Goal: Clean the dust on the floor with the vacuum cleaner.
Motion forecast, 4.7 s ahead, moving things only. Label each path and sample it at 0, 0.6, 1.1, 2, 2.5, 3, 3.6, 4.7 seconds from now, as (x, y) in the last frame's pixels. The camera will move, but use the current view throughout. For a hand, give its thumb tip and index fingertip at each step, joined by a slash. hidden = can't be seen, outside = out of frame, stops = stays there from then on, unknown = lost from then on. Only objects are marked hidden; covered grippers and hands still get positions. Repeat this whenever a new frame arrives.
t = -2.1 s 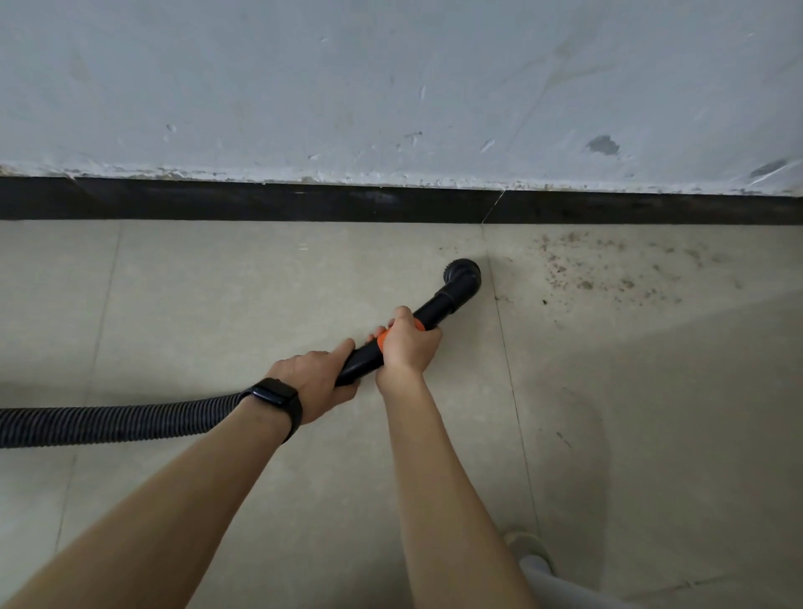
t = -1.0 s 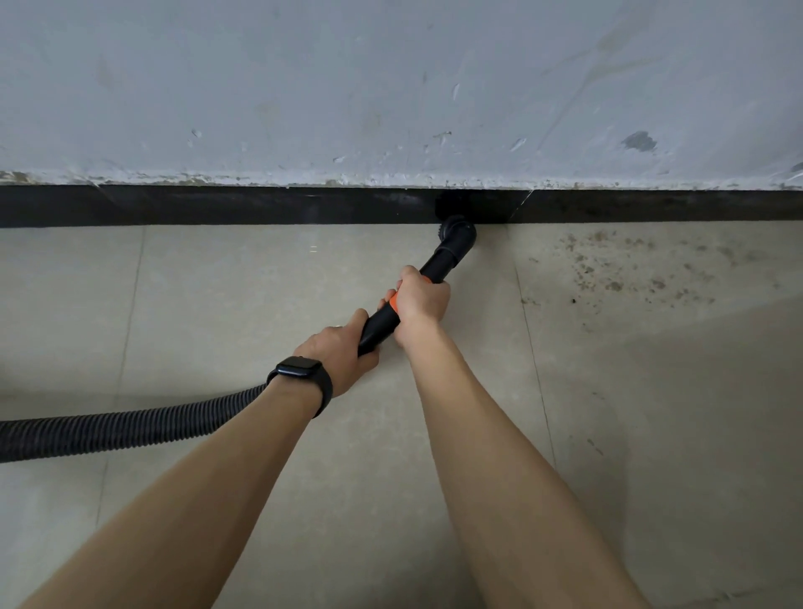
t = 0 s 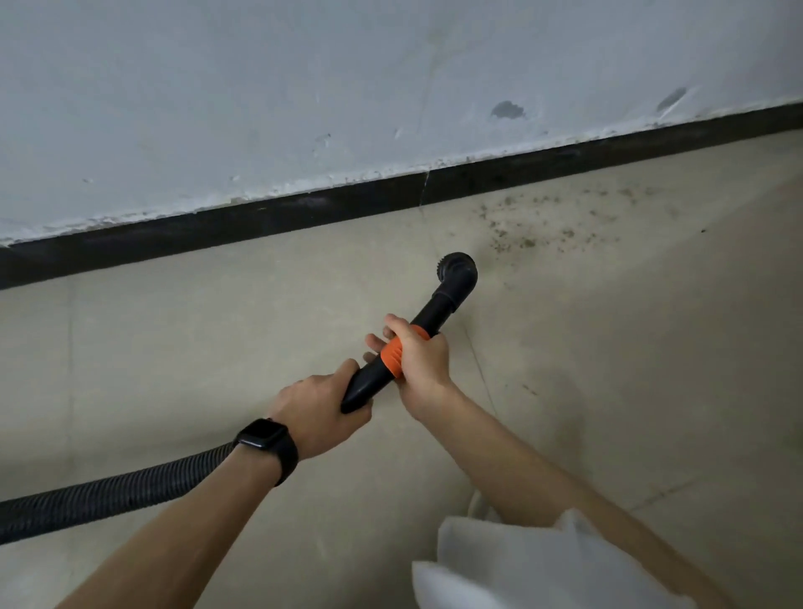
black vacuum hose with orange collar and brush nozzle: (386, 363) (467, 434) (422, 429) (402, 421) (408, 444) (373, 391) (368, 339) (338, 295)
left hand: (366, 400)/(349, 388) (437, 465)/(434, 444) (398, 468)/(395, 446) (375, 456)/(367, 436) (377, 475)/(371, 456) (351, 428)/(337, 414) (350, 366)/(332, 354) (322, 323)/(304, 309)
right hand: (383, 318)/(396, 326) (484, 391)/(492, 403) (440, 379)/(452, 394) (422, 368)/(433, 381) (434, 404)/(440, 414) (389, 347)/(401, 351) (383, 302)/(389, 307) (348, 255)/(354, 261)

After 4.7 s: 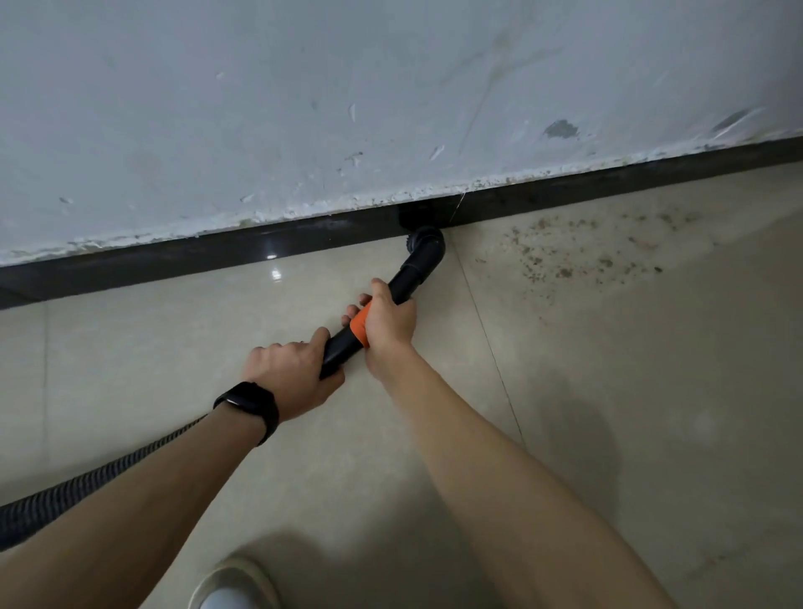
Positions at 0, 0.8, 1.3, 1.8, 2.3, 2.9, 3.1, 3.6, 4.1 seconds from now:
black vacuum hose with orange collar and brush nozzle: (356, 331) (404, 389) (451, 390) (411, 365) (395, 331) (358, 323) (336, 339) (440, 365) (463, 354)
left hand: (339, 365)/(317, 348) (382, 416)/(366, 394) (430, 415)/(415, 394) (394, 396)/(373, 377) (380, 361)/(357, 346) (347, 354)/(327, 345) (328, 371)/(304, 364) (424, 392)/(408, 369) (443, 377)/(426, 357)
right hand: (369, 286)/(375, 292) (440, 350)/(445, 356) (489, 353)/(493, 360) (437, 323)/(444, 327) (415, 290)/(421, 294) (375, 278)/(382, 287) (357, 284)/(365, 298) (477, 325)/(477, 336) (493, 313)/(492, 323)

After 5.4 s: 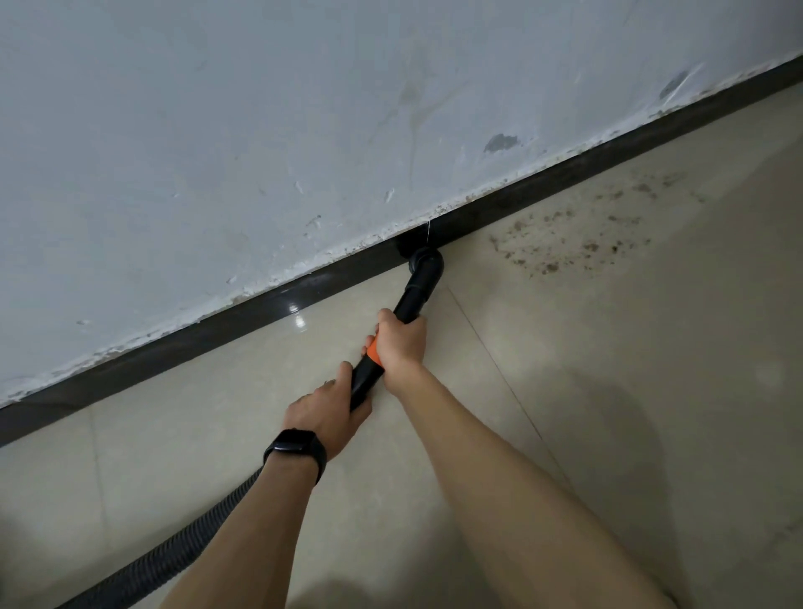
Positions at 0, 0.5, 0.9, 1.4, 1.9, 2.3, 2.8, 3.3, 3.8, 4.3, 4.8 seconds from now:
black vacuum hose with orange collar and brush nozzle: (371, 360) (431, 374) (522, 376) (498, 363) (476, 348) (460, 334) (441, 317) (423, 393) (542, 376) (530, 350) (508, 326)
left hand: (369, 391)/(349, 388) (423, 406)/(404, 391) (490, 421)/(488, 394) (474, 398)/(468, 376) (461, 380)/(453, 362) (446, 366)/(436, 347) (424, 359)/(412, 345) (408, 434)/(403, 413) (530, 420)/(524, 400) (521, 396)/(514, 377) (499, 369)/(494, 351)
right hand: (381, 319)/(389, 318) (451, 332)/(458, 336) (530, 336)/(529, 340) (502, 330)/(514, 333) (481, 319)/(487, 313) (467, 301)/(474, 298) (431, 280)/(449, 290) (429, 345)/(449, 347) (551, 338)/(565, 337) (530, 313)/(543, 311) (504, 289)/(515, 286)

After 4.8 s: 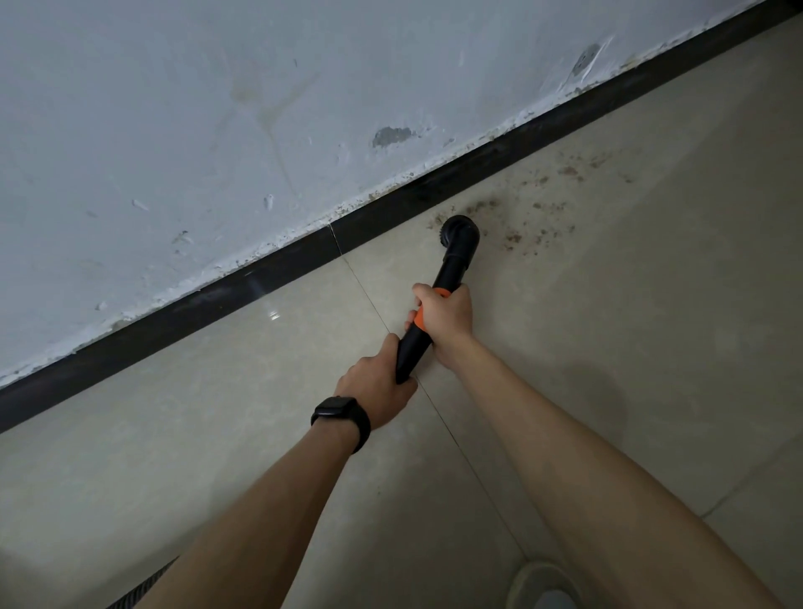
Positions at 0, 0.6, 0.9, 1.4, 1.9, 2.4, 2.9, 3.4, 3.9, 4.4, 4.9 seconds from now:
black vacuum hose with orange collar and brush nozzle: (418, 331) (390, 316) (376, 325) (422, 365) (501, 341) (502, 343) (451, 317) (418, 327) (414, 310) (396, 302) (405, 310)
left hand: (409, 378)/(399, 361) (383, 363)/(372, 346) (367, 374)/(356, 356) (388, 427)/(384, 412) (460, 400)/(453, 384) (496, 404)/(462, 378) (423, 357)/(421, 335) (405, 364)/(398, 351) (402, 354)/(398, 335) (388, 348)/(383, 330) (381, 346)/(382, 330)
right hand: (413, 292)/(429, 287) (384, 280)/(395, 276) (370, 292)/(383, 284) (430, 322)/(447, 324) (497, 293)/(514, 309) (506, 299)/(525, 309) (480, 277)/(498, 290) (436, 285)/(458, 286) (424, 270)/(438, 262) (409, 260)/(421, 252) (429, 279)/(446, 278)

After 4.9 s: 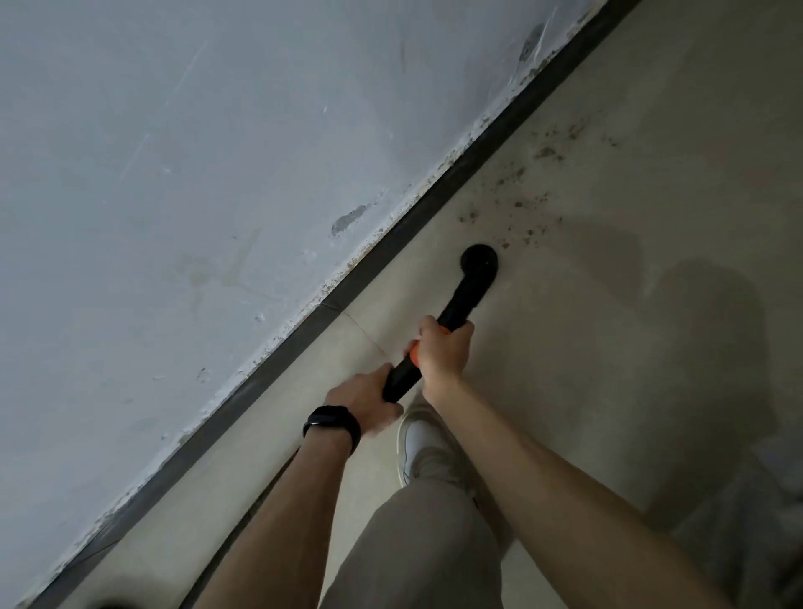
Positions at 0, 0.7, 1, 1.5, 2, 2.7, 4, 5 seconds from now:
black vacuum hose with orange collar and brush nozzle: (410, 364) (505, 358) (478, 359) (449, 337) (426, 328) (419, 379) (466, 323) (403, 345)
left hand: (397, 408)/(394, 389) (490, 408)/(481, 387) (465, 406)/(458, 388) (444, 378)/(428, 364) (424, 368)/(407, 357) (413, 416)/(401, 400) (464, 357)/(448, 347) (407, 380)/(393, 367)
right hand: (425, 327)/(442, 317) (509, 321)/(521, 314) (483, 321)/(496, 311) (453, 297)/(463, 289) (426, 286)/(433, 278) (435, 336)/(448, 329) (479, 280)/(492, 272) (406, 301)/(420, 290)

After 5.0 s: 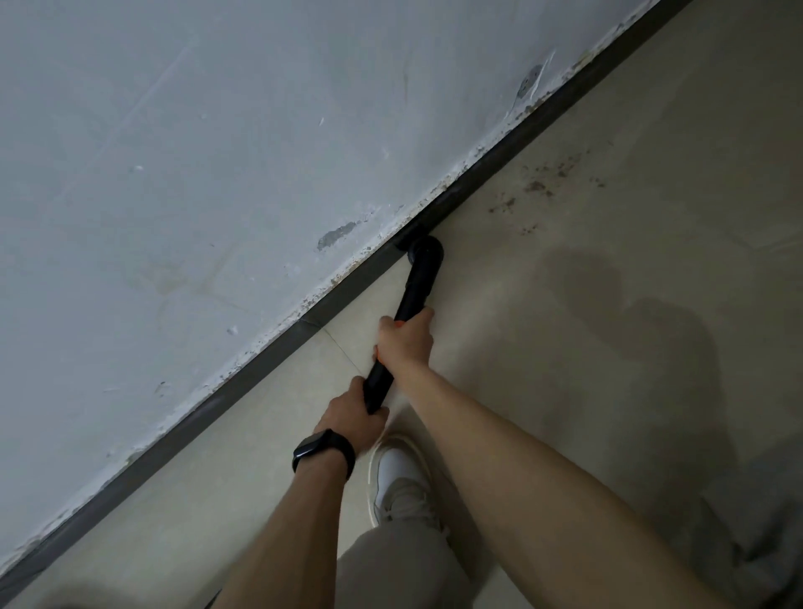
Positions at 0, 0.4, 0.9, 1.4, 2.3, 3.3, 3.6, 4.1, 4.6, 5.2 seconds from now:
black vacuum hose with orange collar and brush nozzle: (381, 369) (400, 378) (487, 351) (478, 329) (453, 295) (496, 312) (517, 305) (506, 299) (478, 279) (420, 310)
left hand: (383, 407)/(369, 392) (391, 422)/(382, 401) (472, 392)/(462, 377) (470, 367)/(455, 352) (447, 333)/(431, 323) (483, 361)/(467, 340) (507, 350)/(491, 332) (494, 341)/(480, 323) (471, 320)/(455, 306) (412, 350)/(397, 333)
right hand: (388, 323)/(403, 314) (421, 333)/(436, 328) (505, 309)/(520, 301) (492, 290)/(505, 280) (456, 256)/(467, 250) (506, 280)/(515, 278) (529, 269)/(541, 265) (518, 262)/(532, 256) (481, 242)/(493, 234) (430, 271)/(446, 260)

